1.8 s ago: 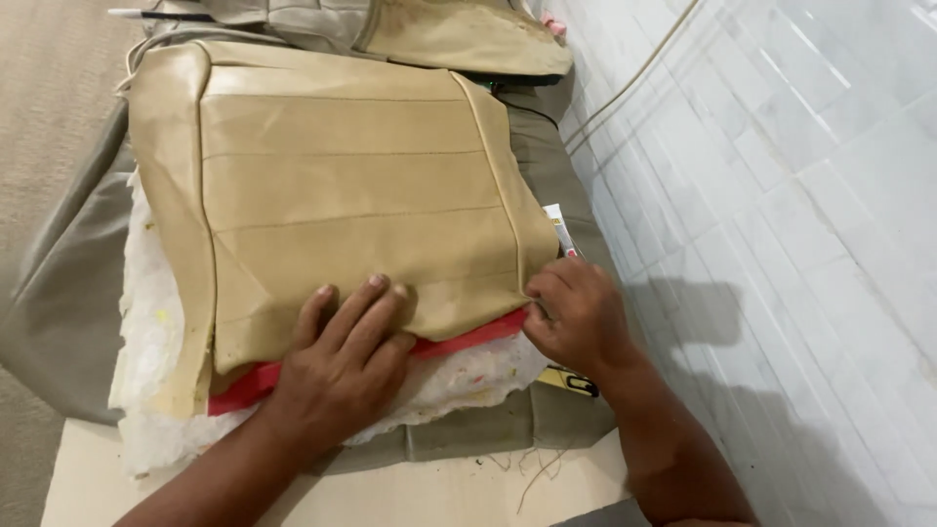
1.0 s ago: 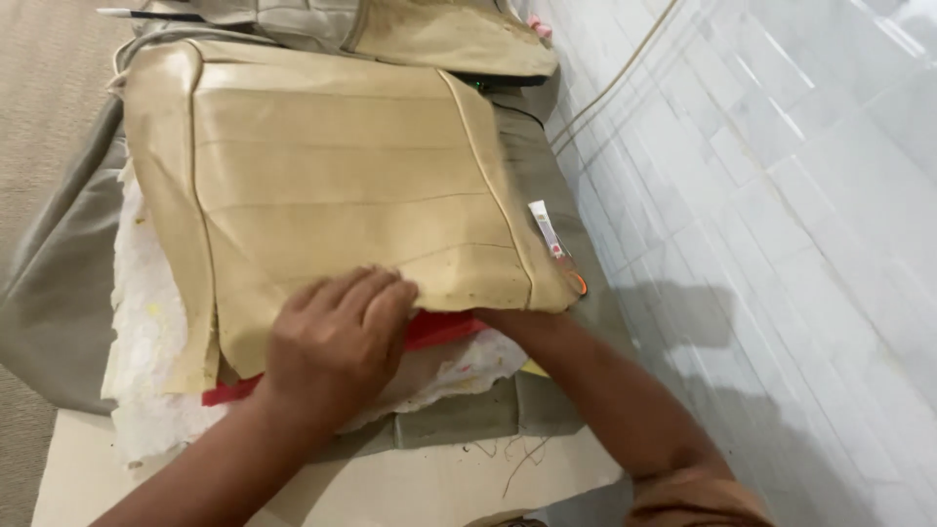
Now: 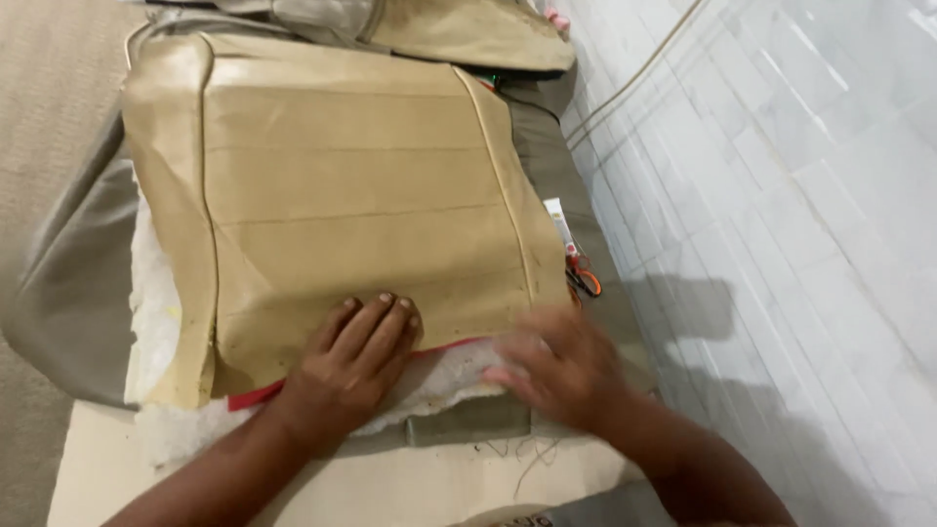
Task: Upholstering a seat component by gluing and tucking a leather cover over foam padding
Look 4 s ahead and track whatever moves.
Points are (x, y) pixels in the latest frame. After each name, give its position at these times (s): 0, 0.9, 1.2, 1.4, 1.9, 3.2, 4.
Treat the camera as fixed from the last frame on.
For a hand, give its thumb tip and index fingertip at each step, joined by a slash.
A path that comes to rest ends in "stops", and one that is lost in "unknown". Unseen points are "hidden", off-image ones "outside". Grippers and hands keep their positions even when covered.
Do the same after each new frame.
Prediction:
tan leather seat cushion with padding: (348, 227) (347, 221) (350, 211) (345, 210) (351, 208) (342, 214) (343, 213)
left hand: (398, 346)/(416, 323) (390, 358)/(413, 328) (422, 394)/(415, 332) (416, 344)/(401, 333) (409, 326)/(386, 339) (471, 344)/(460, 318) (458, 336)/(444, 337)
right hand: (484, 379)/(501, 355) (471, 374)/(468, 374) (465, 321)/(470, 322) (459, 321)/(463, 315) (465, 316)/(467, 305) (511, 314)/(515, 312) (482, 326)/(486, 322)

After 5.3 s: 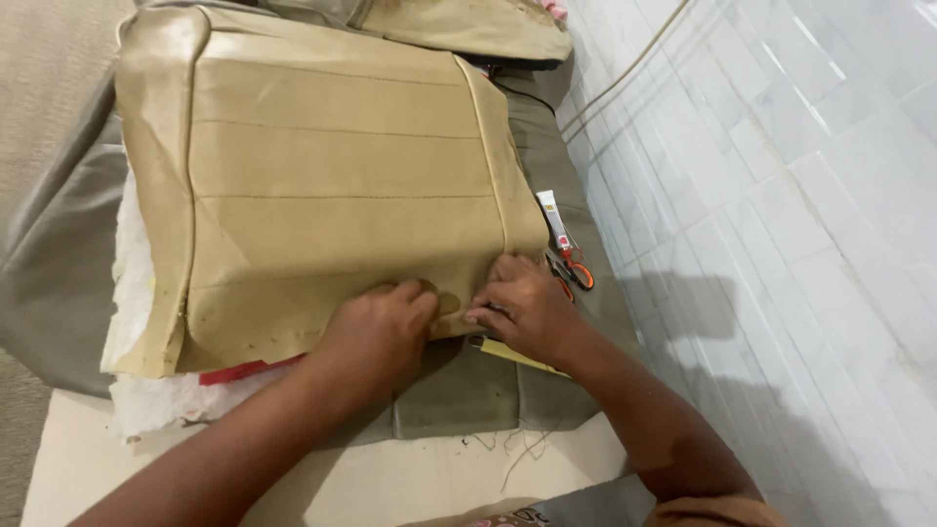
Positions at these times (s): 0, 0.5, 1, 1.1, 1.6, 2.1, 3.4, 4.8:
left hand: (435, 325)/(425, 325) (438, 327)/(427, 316) (425, 324)/(426, 325) (422, 323)/(426, 324) (418, 323)/(424, 325) (419, 321)/(425, 323) (312, 350)/(303, 352) (327, 349)/(312, 343)
right hand: (465, 309)/(477, 308) (469, 310)/(471, 298) (483, 323)/(484, 301) (491, 314)/(491, 300) (494, 308)/(494, 297) (491, 317)/(499, 313) (432, 311)/(440, 309) (345, 349)/(358, 329)

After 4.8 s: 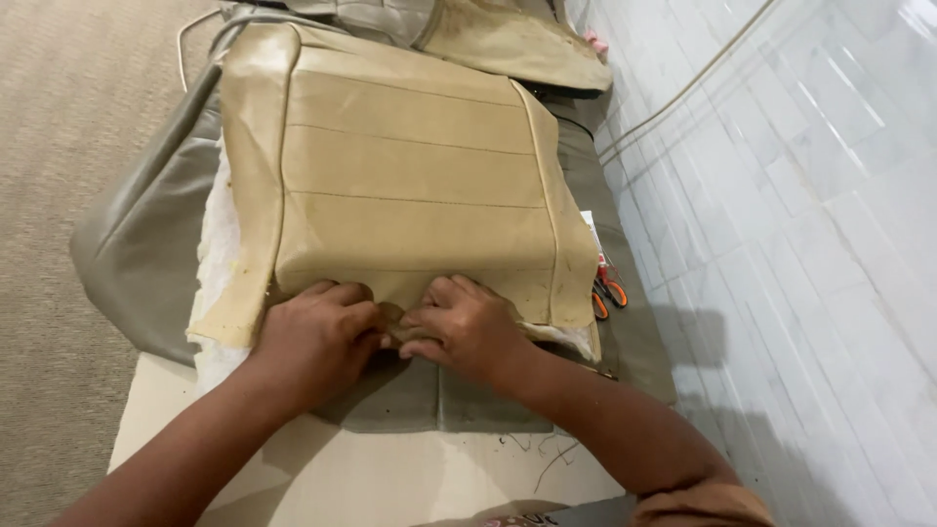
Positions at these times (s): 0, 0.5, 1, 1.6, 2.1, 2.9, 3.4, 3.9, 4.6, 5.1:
tan leather seat cushion with padding: (403, 196) (402, 193) (400, 192) (404, 192) (401, 193) (402, 196) (402, 193) (400, 184) (374, 189) (393, 191)
left hand: (382, 336)/(369, 329) (381, 325)/(363, 329) (383, 324)/(360, 323) (428, 332)/(411, 329) (428, 334)/(414, 327) (460, 318)/(447, 319) (454, 315)/(441, 320) (446, 323)/(433, 318) (318, 291)/(316, 292) (249, 185)/(243, 199)
right hand: (400, 337)/(412, 319) (407, 334)/(414, 321) (443, 321)/(447, 318) (473, 342)/(479, 321) (476, 315)/(479, 309) (517, 311)/(523, 307) (519, 304)/(536, 301) (553, 243)/(548, 247) (542, 220)/(547, 186) (519, 354)/(503, 309)

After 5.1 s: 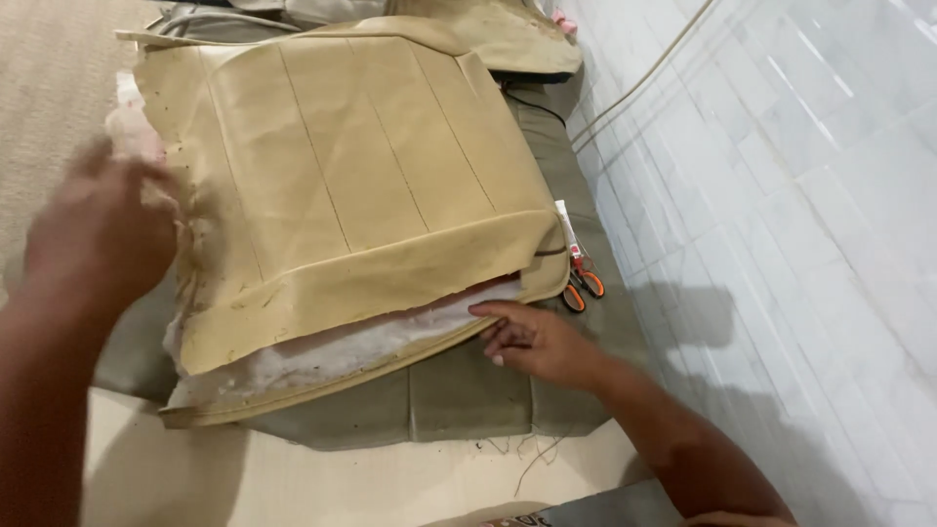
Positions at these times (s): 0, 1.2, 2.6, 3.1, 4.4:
tan leather seat cushion with padding: (351, 198) (347, 191) (346, 187) (334, 180) (339, 180)
left hand: (190, 204)/(185, 218) (455, 262)/(452, 249) (356, 306)/(348, 287) (297, 342)/(307, 329) (395, 285)/(385, 226)
right hand: (494, 357)/(475, 312) (485, 252)/(493, 218) (413, 266)/(414, 259) (413, 272)/(416, 259) (414, 269)/(416, 233)

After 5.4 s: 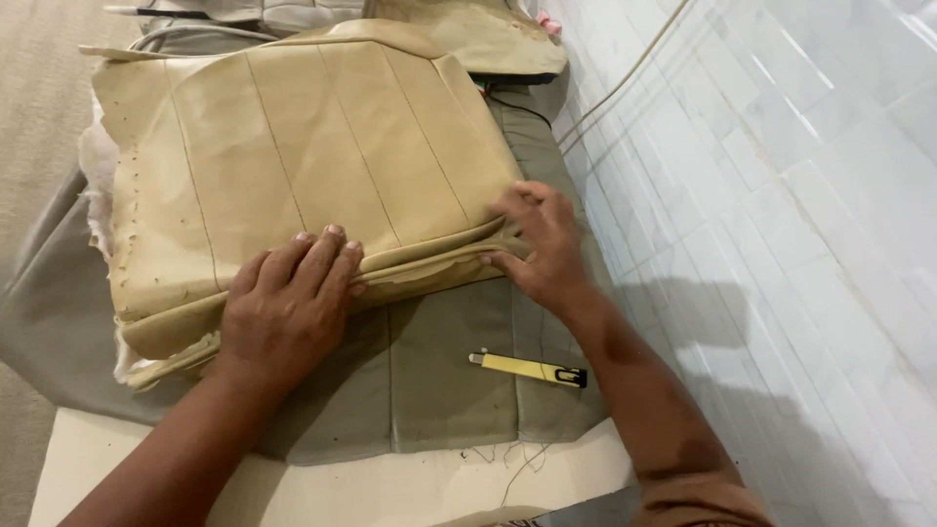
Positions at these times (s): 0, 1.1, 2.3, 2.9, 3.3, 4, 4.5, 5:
tan leather seat cushion with padding: (310, 187) (243, 221) (349, 233) (344, 232) (299, 225) (320, 208) (314, 213) (309, 216)
left hand: (357, 280)/(354, 245) (412, 341)/(409, 318) (252, 279)/(215, 241) (231, 255)/(222, 251) (350, 333)/(339, 337) (440, 345)/(455, 359) (322, 407)/(296, 342) (274, 359)/(271, 356)
right hand: (481, 251)/(496, 203) (488, 189)/(481, 160) (495, 193)/(501, 152) (477, 235)/(508, 183) (472, 140)/(469, 92) (419, 289)/(409, 239) (421, 291)/(411, 241) (386, 364)/(364, 335)

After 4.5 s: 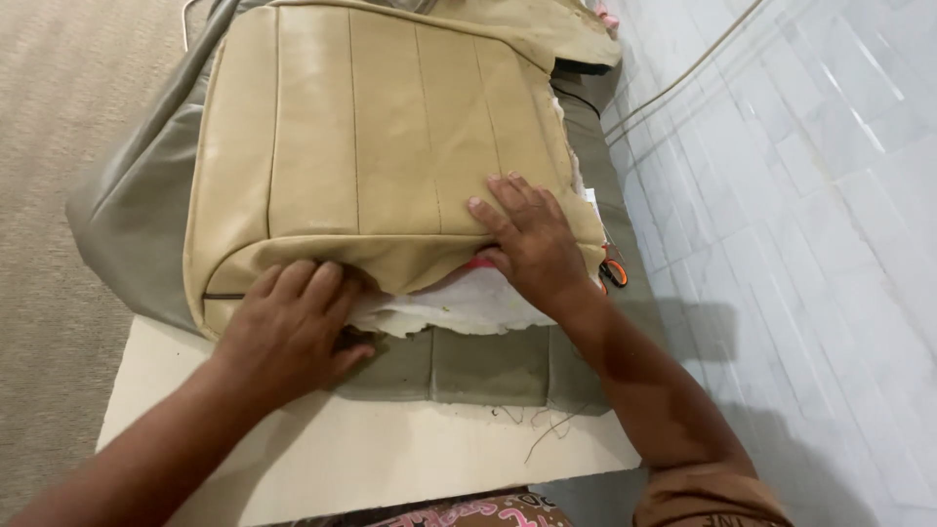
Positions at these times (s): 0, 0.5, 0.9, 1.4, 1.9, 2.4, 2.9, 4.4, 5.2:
tan leather seat cushion with padding: (388, 164) (385, 166) (388, 160) (384, 155) (389, 163) (387, 166) (379, 153) (407, 168) (407, 165)
left hand: (375, 347)/(358, 282) (333, 298)/(330, 295) (361, 312)/(350, 291) (369, 272)/(350, 278) (472, 223)/(481, 201) (492, 230)/(495, 194) (478, 247)/(487, 229) (241, 152)/(232, 134) (444, 343)/(431, 317)
right hand: (473, 253)/(472, 203) (438, 315)/(423, 283) (414, 284)/(418, 276) (479, 244)/(488, 240) (498, 268)/(517, 239) (542, 239)/(553, 240) (519, 263)/(526, 269) (548, 253)/(572, 211) (470, 336)/(476, 316)

